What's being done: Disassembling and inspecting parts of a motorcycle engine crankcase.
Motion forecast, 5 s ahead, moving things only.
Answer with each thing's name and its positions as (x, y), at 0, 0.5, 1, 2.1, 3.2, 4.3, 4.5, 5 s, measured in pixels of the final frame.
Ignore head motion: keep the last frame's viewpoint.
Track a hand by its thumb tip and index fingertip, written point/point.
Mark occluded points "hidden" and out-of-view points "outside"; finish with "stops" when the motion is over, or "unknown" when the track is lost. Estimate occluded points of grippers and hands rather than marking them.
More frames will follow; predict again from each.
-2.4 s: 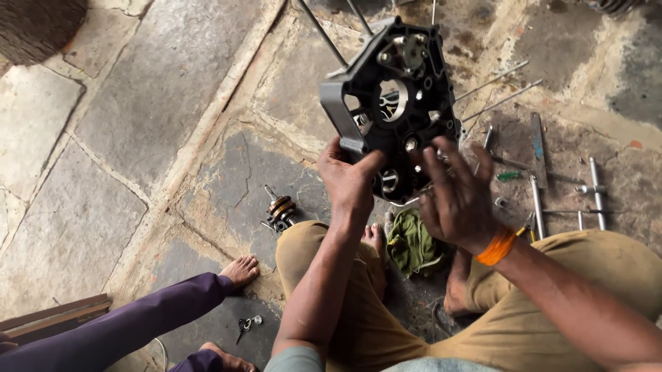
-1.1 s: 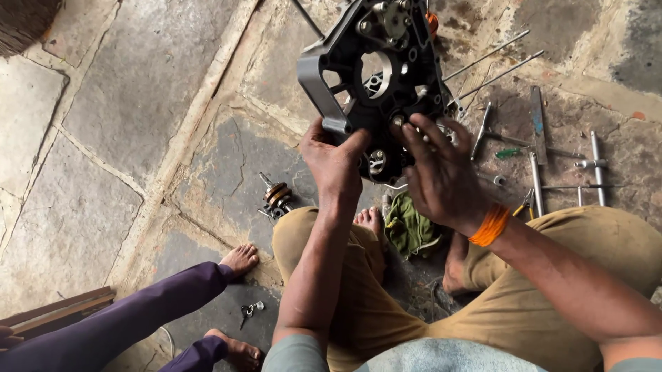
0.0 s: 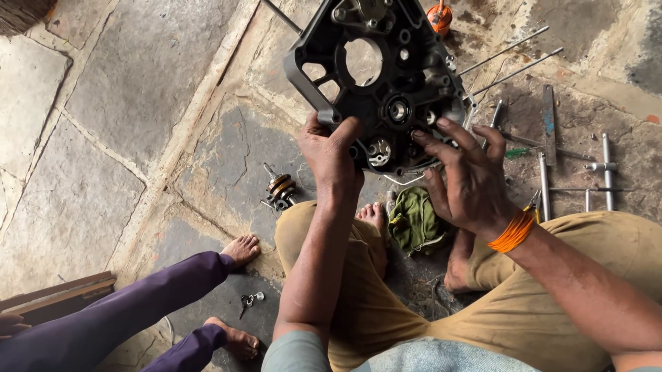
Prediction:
black crankcase half with two long studs: (372, 77) (373, 77) (372, 79) (370, 81) (373, 82) (427, 95) (430, 96) (425, 91)
left hand: (354, 120)/(343, 114) (359, 121)/(348, 110) (360, 118)/(349, 107) (361, 119)/(350, 104) (361, 119)/(350, 105) (356, 156)/(362, 83) (327, 130)/(371, 103) (344, 141)/(367, 129)
right hand: (426, 168)/(433, 147) (421, 176)/(421, 155) (428, 165)/(418, 133) (425, 171)/(409, 148) (425, 162)/(413, 137) (475, 162)/(508, 142) (452, 174)/(461, 147) (450, 176)/(488, 88)

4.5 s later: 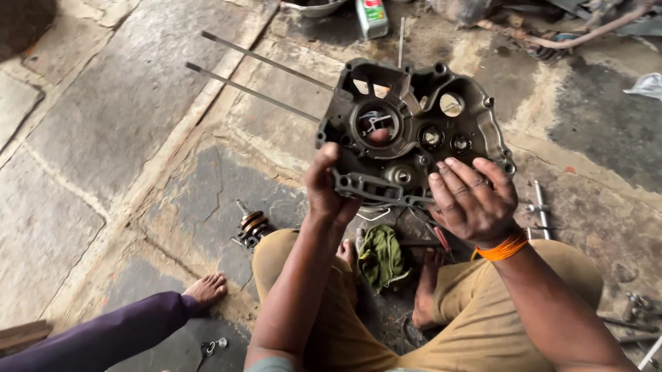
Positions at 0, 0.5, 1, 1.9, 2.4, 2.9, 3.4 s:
black crankcase half with two long studs: (412, 132) (406, 130) (413, 136) (409, 140) (404, 129) (388, 132) (383, 129)
left hand: (324, 153)/(361, 136) (335, 166)/(356, 158) (358, 175)/(373, 120) (355, 175)/(369, 122) (340, 167)/(355, 125) stops
right hand: (428, 199)/(436, 175) (431, 195)/(459, 127) (439, 177)/(449, 133) (462, 175)/(463, 145) (450, 169)/(468, 127) (426, 159)/(432, 142) (428, 165)/(435, 146)

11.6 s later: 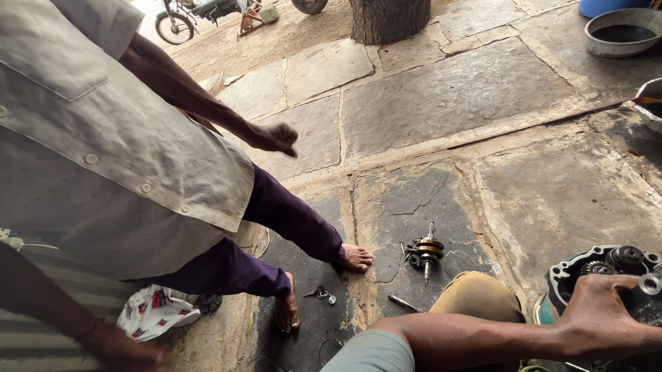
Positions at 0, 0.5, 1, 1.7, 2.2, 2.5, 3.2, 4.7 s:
black crankcase half with two long studs: (649, 297) (647, 307) outside outside outside outside outside outside
left hand: (649, 333)/(638, 301) (652, 341)/(627, 295) (650, 344)/(636, 321) (643, 344)/(642, 322) (648, 349)/(634, 327) (616, 302)/(611, 303) (592, 278)/(599, 286) (608, 286)/(615, 288)

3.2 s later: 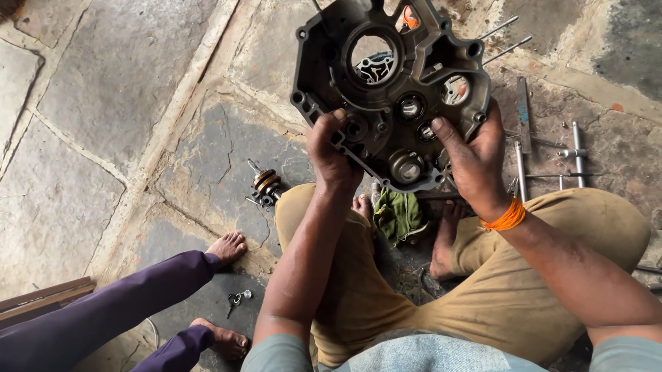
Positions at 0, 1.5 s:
right hand: (437, 121)/(454, 93) (429, 141)/(453, 95)

